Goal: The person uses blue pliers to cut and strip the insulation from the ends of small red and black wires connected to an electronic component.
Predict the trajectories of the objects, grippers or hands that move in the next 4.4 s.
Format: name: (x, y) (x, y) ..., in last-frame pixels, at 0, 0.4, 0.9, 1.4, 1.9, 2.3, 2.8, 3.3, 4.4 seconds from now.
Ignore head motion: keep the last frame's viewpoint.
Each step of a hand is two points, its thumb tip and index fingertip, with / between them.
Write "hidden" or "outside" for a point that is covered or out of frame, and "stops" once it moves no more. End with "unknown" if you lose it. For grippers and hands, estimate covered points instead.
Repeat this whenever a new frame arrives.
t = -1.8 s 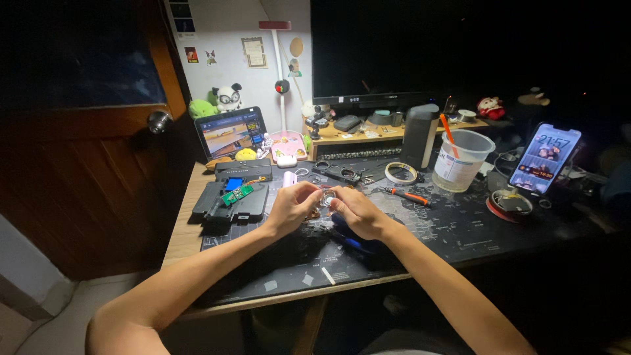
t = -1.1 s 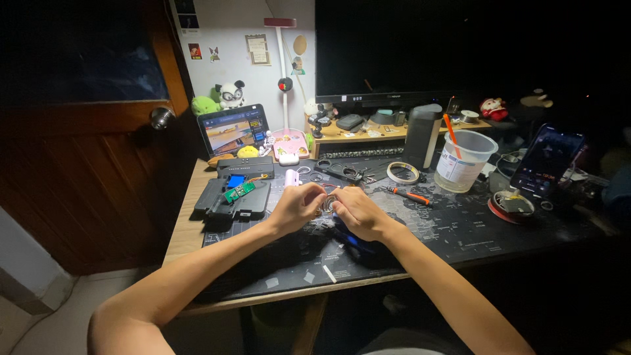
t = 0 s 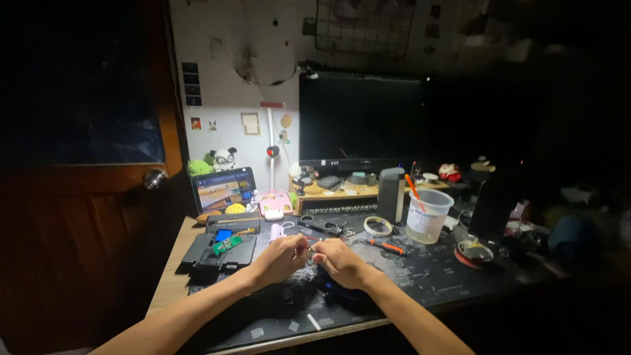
left hand: (304, 250)/(302, 254) (303, 259)/(301, 257) (301, 260)/(300, 258) (299, 259)/(301, 259) (302, 259)/(301, 259) (300, 260)/(299, 261) stops

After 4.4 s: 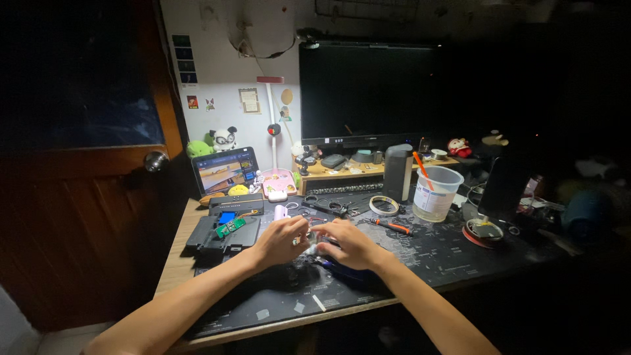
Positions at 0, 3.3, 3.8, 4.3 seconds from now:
left hand: (305, 239)/(303, 237) (420, 350)/(402, 350) (317, 221)/(318, 221) (309, 234)/(307, 233)
right hand: (319, 245)/(314, 233) (568, 354)/(582, 329) (361, 230)/(357, 227) (314, 236)/(319, 237)

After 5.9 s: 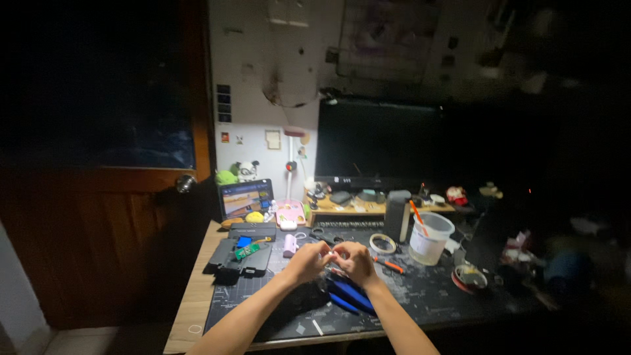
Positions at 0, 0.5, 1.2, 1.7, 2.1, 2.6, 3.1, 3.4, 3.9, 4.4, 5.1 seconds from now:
left hand: (332, 257)/(330, 253) (327, 255)/(325, 253) (324, 261)/(322, 259) stops

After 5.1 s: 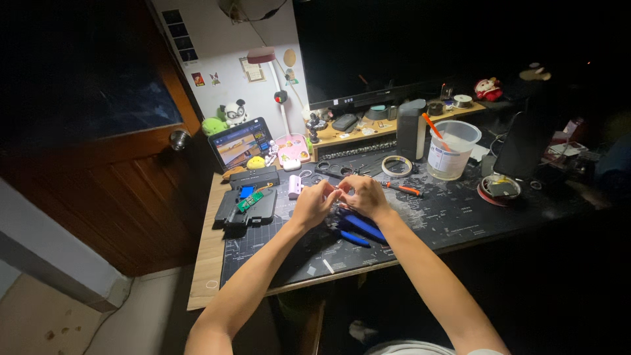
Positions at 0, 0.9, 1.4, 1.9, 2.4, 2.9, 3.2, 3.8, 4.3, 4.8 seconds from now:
left hand: (340, 193)/(335, 192) (341, 191)/(334, 194) (339, 191)/(334, 192) (324, 180)/(330, 183) (328, 183)/(327, 183) (329, 188)/(329, 187) stops
right hand: (340, 192)/(340, 189) (341, 193)/(341, 192) (341, 190)/(341, 190) (336, 187)/(333, 183) (331, 193)/(332, 183) (337, 192)/(331, 184) (338, 193)/(329, 184) (336, 199)/(328, 185) (332, 197)/(325, 180) (329, 197)/(323, 181)

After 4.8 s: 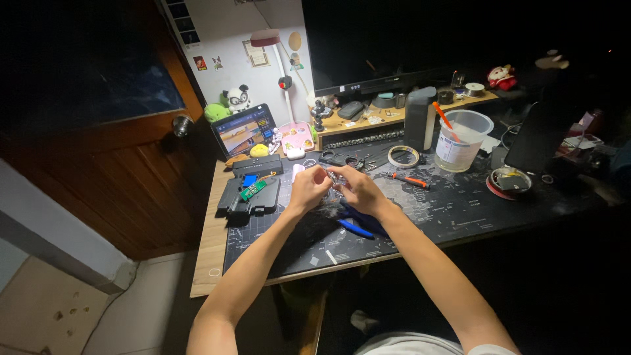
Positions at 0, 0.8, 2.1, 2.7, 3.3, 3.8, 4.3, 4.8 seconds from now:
small round silver lens piece: (335, 178) (337, 177) (394, 143) (367, 163) (369, 177) hidden hidden hidden
small electronic component with wires: hidden hidden (318, 192) (313, 203) (317, 194) (327, 196) (330, 185) (335, 187)
left hand: (330, 179)/(327, 179) (330, 178)/(328, 178) (328, 193)/(327, 185) (311, 161)/(310, 155) (326, 191)/(323, 182) (337, 205)/(333, 201) (336, 183)/(332, 185) (337, 183)/(334, 184)
right hand: (333, 187)/(328, 170) (334, 184)/(329, 168) (397, 143)/(394, 139) (357, 168)/(362, 153) (360, 184)/(368, 179) (360, 176)/(358, 171) (337, 189)/(337, 185) (338, 189)/(340, 186)

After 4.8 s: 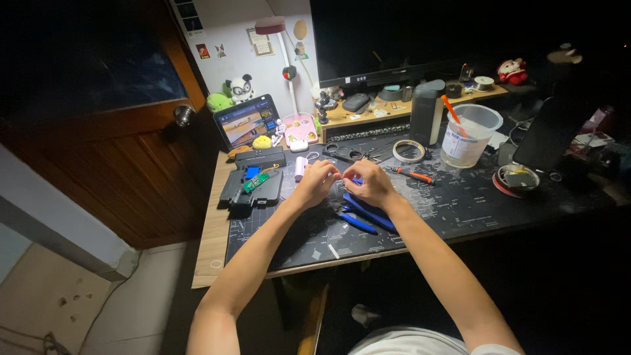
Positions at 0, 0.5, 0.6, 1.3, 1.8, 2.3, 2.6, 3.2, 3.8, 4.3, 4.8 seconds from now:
small round silver lens piece: hidden hidden hidden hidden hidden hidden (371, 167) (341, 174) (340, 164) stops
small electronic component with wires: (339, 178) (340, 180) (340, 180) (341, 183) (341, 181) (334, 184) (333, 185) (328, 189) (322, 195) stops
left hand: (341, 175)/(337, 176) (343, 183)/(340, 180) (342, 183)/(340, 181) (341, 186)/(341, 186) (338, 180)/(337, 180) (334, 185)/(331, 182) (336, 183)/(330, 185) (339, 171)/(337, 175) (336, 166)/(338, 157) stops
right hand: (342, 180)/(344, 178) (342, 182)/(345, 180) (342, 182)/(345, 180) (347, 189)/(350, 184) (343, 183)/(348, 183) (364, 170)/(374, 166) (366, 175)/(365, 159) (338, 183)/(337, 165) (339, 168)/(359, 141) (339, 173)/(340, 159) (342, 171)/(340, 159)

